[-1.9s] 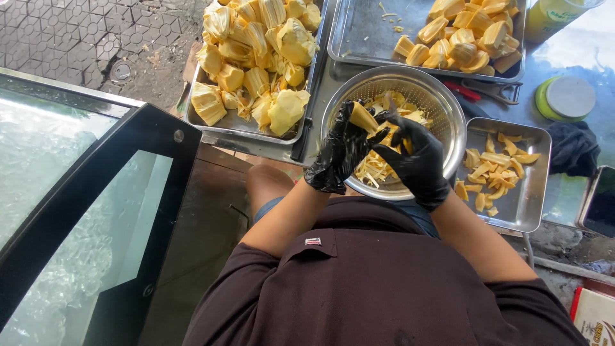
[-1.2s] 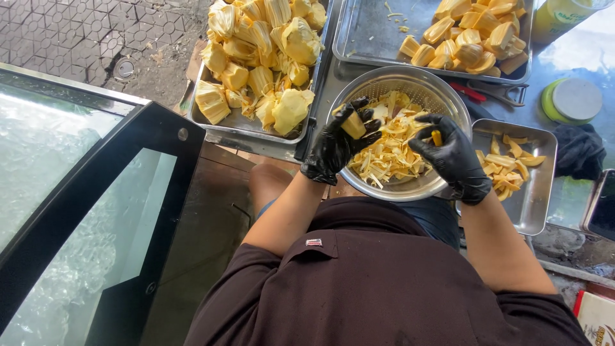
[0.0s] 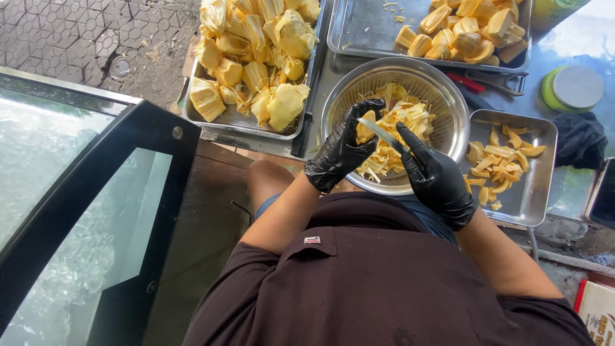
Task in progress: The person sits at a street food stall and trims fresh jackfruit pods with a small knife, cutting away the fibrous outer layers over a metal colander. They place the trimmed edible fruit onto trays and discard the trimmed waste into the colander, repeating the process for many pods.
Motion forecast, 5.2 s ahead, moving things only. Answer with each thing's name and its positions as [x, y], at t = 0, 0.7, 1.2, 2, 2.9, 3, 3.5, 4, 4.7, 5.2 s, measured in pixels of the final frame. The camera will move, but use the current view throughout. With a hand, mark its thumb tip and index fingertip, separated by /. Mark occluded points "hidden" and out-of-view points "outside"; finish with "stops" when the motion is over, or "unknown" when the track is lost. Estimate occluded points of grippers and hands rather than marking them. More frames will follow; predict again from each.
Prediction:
small yellow-handled knife: [396, 144] [407, 132] [413, 121] [405, 130] [364, 142] [361, 143] [339, 150] [475, 29] [486, 29] [464, 93]
yellow jackfruit pod: [365, 127] [374, 137] [360, 137] [334, 120] [253, 158] [257, 155] [318, 141] [465, 43] [468, 24] [471, 10]
left hand: [375, 139]/[378, 104] [378, 139]/[385, 105] [374, 145]/[375, 102] [324, 122]/[345, 87] [259, 151]/[255, 126] [260, 150]/[262, 129] [327, 138]/[329, 133] [335, 124]/[351, 109] [222, 92]/[221, 83] [216, 86]/[211, 81]
right hand: [401, 158]/[401, 127] [385, 135]/[383, 131] [400, 120]/[391, 126] [385, 130]/[382, 123] unknown

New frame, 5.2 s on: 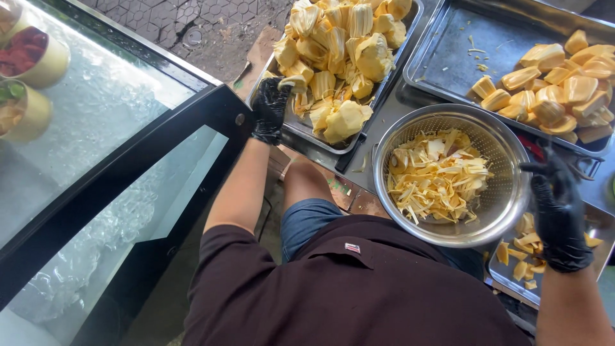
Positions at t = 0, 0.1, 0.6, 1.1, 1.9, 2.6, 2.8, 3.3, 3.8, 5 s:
small yellow-handled knife: [545, 171] [512, 183] [439, 181] [437, 189] [439, 163] [461, 195] [457, 185] [425, 183] [427, 160] [452, 175]
rounded yellow jackfruit pod: [291, 86] [285, 88] [410, 159] [428, 167] [427, 170] [402, 144] [400, 149] [415, 161] [416, 165] [414, 158]
left hand: [288, 87]/[285, 81] [286, 83]/[286, 76] [424, 169]/[428, 139] [432, 180]/[447, 153] [434, 183]/[438, 148] [400, 158]/[403, 136] [409, 163]/[408, 135] [425, 172]/[434, 151] [425, 173]/[428, 151] [415, 182]/[426, 145]
right hand: [533, 175]/[545, 158] [518, 177]/[523, 148] [442, 202]/[455, 165] [439, 208]/[458, 172] [438, 178]/[437, 158] [463, 183]/[478, 155] [455, 188]/[477, 155] [427, 201]/[443, 164] [429, 181]/[437, 151] [431, 176]/[437, 157]

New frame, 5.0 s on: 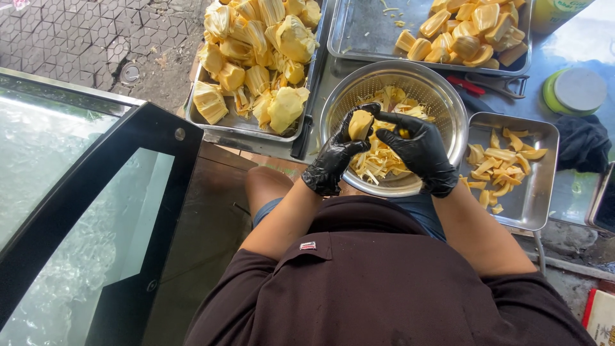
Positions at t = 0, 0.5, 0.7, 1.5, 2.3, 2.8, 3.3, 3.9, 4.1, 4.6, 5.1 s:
small yellow-handled knife: [398, 130] [394, 127] [395, 113] [439, 128] [413, 135] [422, 137] [422, 123] [382, 134] [379, 128] [370, 139] [403, 126]
rounded yellow jackfruit pod: [360, 124] [362, 125] [367, 127] [378, 118] [386, 132] [375, 126] [348, 115] [362, 118] [361, 126] [360, 125] [358, 136]
left hand: [367, 146]/[368, 109] [370, 147]/[370, 104] [366, 144]/[373, 106] [385, 144]/[389, 102] [385, 146]/[391, 109] [381, 143]/[382, 108] [334, 96]/[364, 99] [349, 103]/[377, 112] [352, 109]/[372, 115] [352, 123]/[367, 118] [354, 126]/[371, 134]
right hand: [379, 136]/[380, 117] [376, 131]/[374, 128] [380, 133]/[376, 133] [427, 125]/[422, 126] [392, 138]/[391, 134] [403, 133]/[399, 134] [409, 138]/[415, 131] [367, 139]/[369, 126] [367, 137]/[372, 128] [365, 143]/[367, 129] [381, 126]/[388, 125]

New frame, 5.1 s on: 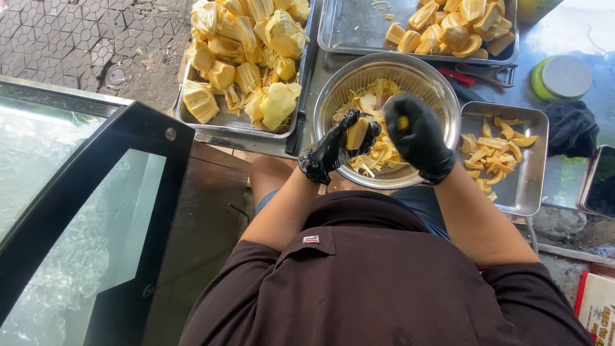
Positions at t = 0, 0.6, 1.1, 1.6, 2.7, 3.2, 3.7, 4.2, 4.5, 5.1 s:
small yellow-handled knife: [402, 121] [416, 102] [466, 84] outside [428, 112] [440, 145] [366, 132] [366, 126] [365, 125] [423, 127]
rounded yellow jackfruit pod: [357, 133] [367, 123] [432, 80] hidden outside stops
slender yellow jackfruit pod: hidden hidden hidden hidden hidden [244, 75] [342, 123] [365, 126] [365, 134] [343, 119]
pale untrimmed jackfruit piece: [254, 106] [254, 106] [254, 106] [254, 106] [250, 118] [240, 123] stops
left hand: [352, 123]/[369, 130] [385, 138]/[371, 107] [378, 152]/[350, 85] [259, 129]/[244, 99] [259, 97]/[258, 84] [251, 80]/[242, 50] [340, 109]/[350, 99] [352, 120]/[365, 116] [358, 127]/[369, 119] [353, 133]/[352, 109]
right hand: [380, 122]/[386, 121] [409, 121]/[411, 114] [435, 89]/[437, 83] [468, 18]/[470, 16] [415, 128]/[408, 119] [439, 129]/[429, 117] [376, 146]/[375, 112] [381, 143]/[383, 104] [379, 142]/[376, 126] [423, 110]/[421, 84]

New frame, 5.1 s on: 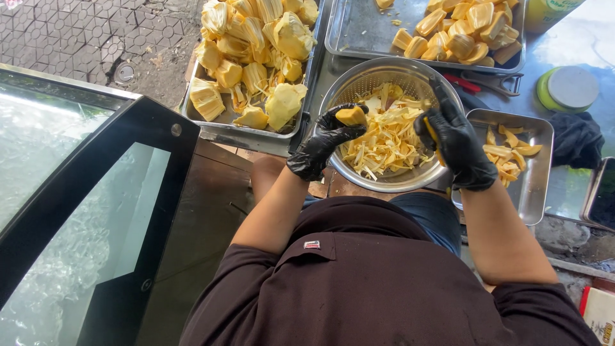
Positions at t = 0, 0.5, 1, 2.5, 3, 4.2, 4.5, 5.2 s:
small yellow-handled knife: [430, 127] [417, 131] [411, 136] [393, 104] [381, 117] [386, 105] [388, 103] [405, 119]
slender yellow jackfruit pod: [351, 116] [346, 103] [362, 111] [373, 122] [368, 115] [365, 103] [368, 102] [394, 109]
left hand: [360, 131]/[360, 108] [342, 109]/[354, 83] [360, 121]/[373, 88] [358, 116]/[376, 110] [375, 125]/[376, 105] [367, 111]/[369, 102] [364, 106]/[366, 96] [388, 114]/[388, 101]
right hand: [431, 110]/[429, 85] [410, 132]/[403, 116] [408, 126]/[405, 97] [381, 135]/[380, 124] [384, 125]/[388, 117] [372, 115]/[387, 105] [390, 105]/[391, 107] [399, 133]/[406, 99]

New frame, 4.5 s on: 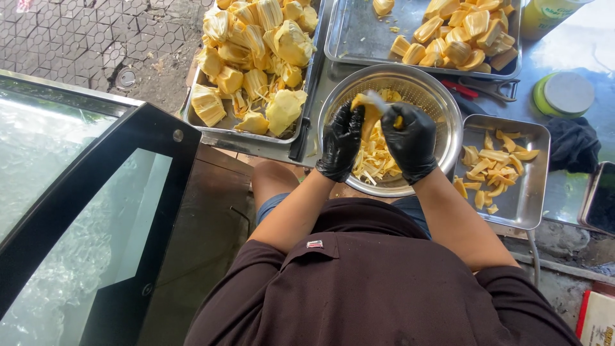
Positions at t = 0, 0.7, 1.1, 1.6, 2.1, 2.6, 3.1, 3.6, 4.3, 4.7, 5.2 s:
small yellow-handled knife: [384, 109] [402, 124] [478, 124] [469, 151] [478, 136] [487, 161] [476, 135] [473, 132] [487, 166] [477, 133] [471, 133]
slender yellow jackfruit pod: [365, 108] [391, 114] [456, 125] [462, 142] [472, 148] [475, 141] [472, 142] [470, 149] [476, 138] [477, 147] [474, 146]
left hand: [361, 111]/[363, 101] [385, 119]/[385, 106] [449, 134]/[456, 119] [460, 142]/[458, 135] [468, 155]/[471, 146] [467, 144]/[478, 131] [464, 149]/[467, 140] [467, 158]/[475, 141] [464, 146]/[469, 134] [469, 158]/[475, 147] [476, 152]/[473, 133]
right hand: [387, 110]/[388, 112] [396, 138]/[403, 105] [478, 132]/[475, 118] [468, 163]/[474, 140] [483, 154]/[483, 142] [488, 167]/[498, 144] [482, 155]/[473, 143] [470, 162]/[468, 147] [496, 160]/[502, 132] [482, 158]/[473, 146] [470, 158]/[473, 144]

